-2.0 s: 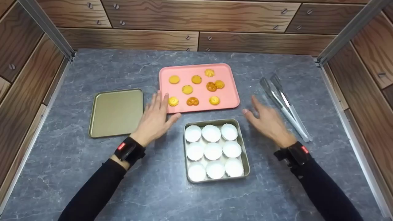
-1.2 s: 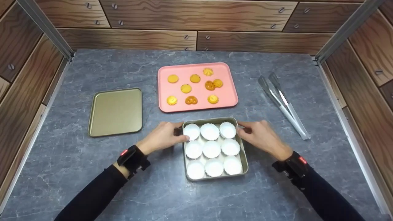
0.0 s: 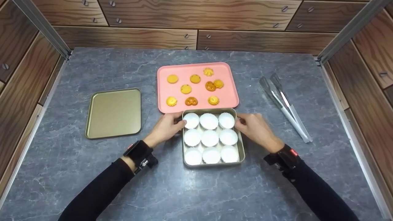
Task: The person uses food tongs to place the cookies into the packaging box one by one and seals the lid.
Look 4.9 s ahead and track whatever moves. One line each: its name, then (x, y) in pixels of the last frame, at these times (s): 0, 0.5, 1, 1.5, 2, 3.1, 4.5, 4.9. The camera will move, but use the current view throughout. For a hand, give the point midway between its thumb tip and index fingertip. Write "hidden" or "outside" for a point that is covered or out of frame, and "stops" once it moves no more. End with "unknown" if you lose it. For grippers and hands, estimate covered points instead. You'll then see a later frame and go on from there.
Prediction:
metal food tongs: (286, 108) (286, 108) (286, 108) (286, 108) (285, 107) (255, 101) (250, 104) (253, 104)
right hand: (244, 126) (241, 125) (251, 111) (282, 102) (286, 113) (255, 104) (246, 107) (249, 106)

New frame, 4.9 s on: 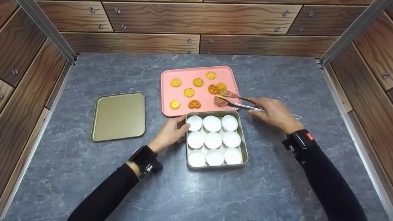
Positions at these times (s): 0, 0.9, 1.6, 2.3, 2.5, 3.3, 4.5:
metal food tongs: (255, 107) (242, 111) (234, 120) (232, 121) (233, 121) (237, 103) (230, 99)
yellow swirl cookie: (220, 98) (206, 106) (195, 122) (194, 124) stops
right hand: (252, 108) (244, 115) (231, 125) (229, 125) (229, 125) (234, 106) (227, 104)

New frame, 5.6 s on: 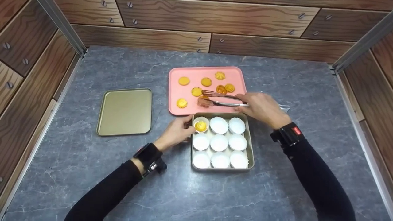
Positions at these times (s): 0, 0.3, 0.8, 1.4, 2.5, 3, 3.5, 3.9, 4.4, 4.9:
metal food tongs: (242, 102) (248, 103) (257, 109) (267, 122) (263, 131) (261, 131) (263, 130) (264, 120) (265, 106) (261, 101)
brown pretzel-shaped cookie: (204, 101) (208, 97) (213, 102) (221, 114) (219, 124) stops
right hand: (240, 107) (245, 108) (253, 114) (263, 127) (259, 134) (257, 134) (259, 133) (261, 122) (262, 107) (259, 105)

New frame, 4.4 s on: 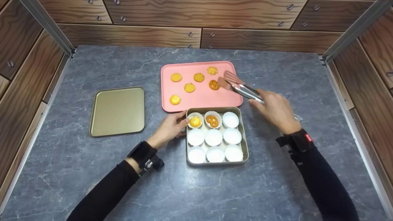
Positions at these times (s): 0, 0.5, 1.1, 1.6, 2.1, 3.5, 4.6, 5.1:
metal food tongs: (258, 98) (254, 94) (253, 95) (253, 96) (259, 98) (266, 106) (279, 130) (277, 130)
round golden ridged cookie: (222, 82) (222, 82) (224, 82) (224, 82) (225, 87) (233, 85) (234, 111) (232, 119)
right hand: (255, 100) (252, 98) (251, 99) (251, 99) (256, 100) (262, 106) (273, 132) (271, 131)

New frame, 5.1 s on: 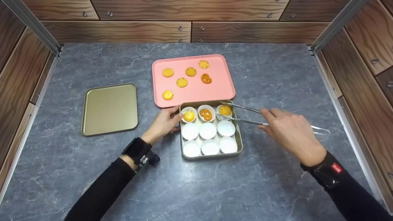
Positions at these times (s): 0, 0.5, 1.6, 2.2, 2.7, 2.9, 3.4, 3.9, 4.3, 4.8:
metal food tongs: (270, 120) (264, 118) (248, 94) (239, 78) (232, 76) (232, 77) (231, 77) (231, 77) (233, 78) (240, 83)
yellow flower-shaped cookie: (203, 64) (203, 64) (203, 64) (203, 64) (203, 64) (203, 64) (205, 63) (206, 62) (208, 62) (213, 66)
right hand: (264, 122) (257, 122) (247, 94) (238, 83) (234, 85) (233, 85) (233, 85) (233, 84) (234, 85) (240, 87)

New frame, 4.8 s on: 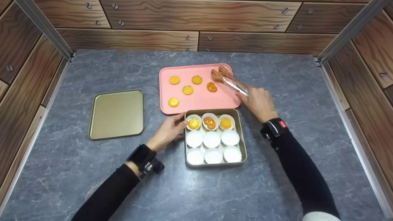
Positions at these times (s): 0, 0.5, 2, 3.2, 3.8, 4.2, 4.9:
metal food tongs: (245, 92) (255, 101) (245, 142) (238, 142) (243, 140) (245, 117) (213, 103)
yellow flower-shaped cookie: (219, 75) (223, 80) (199, 130) (194, 138) stops
right hand: (245, 97) (252, 105) (242, 144) (238, 146) (243, 142) (244, 120) (214, 109)

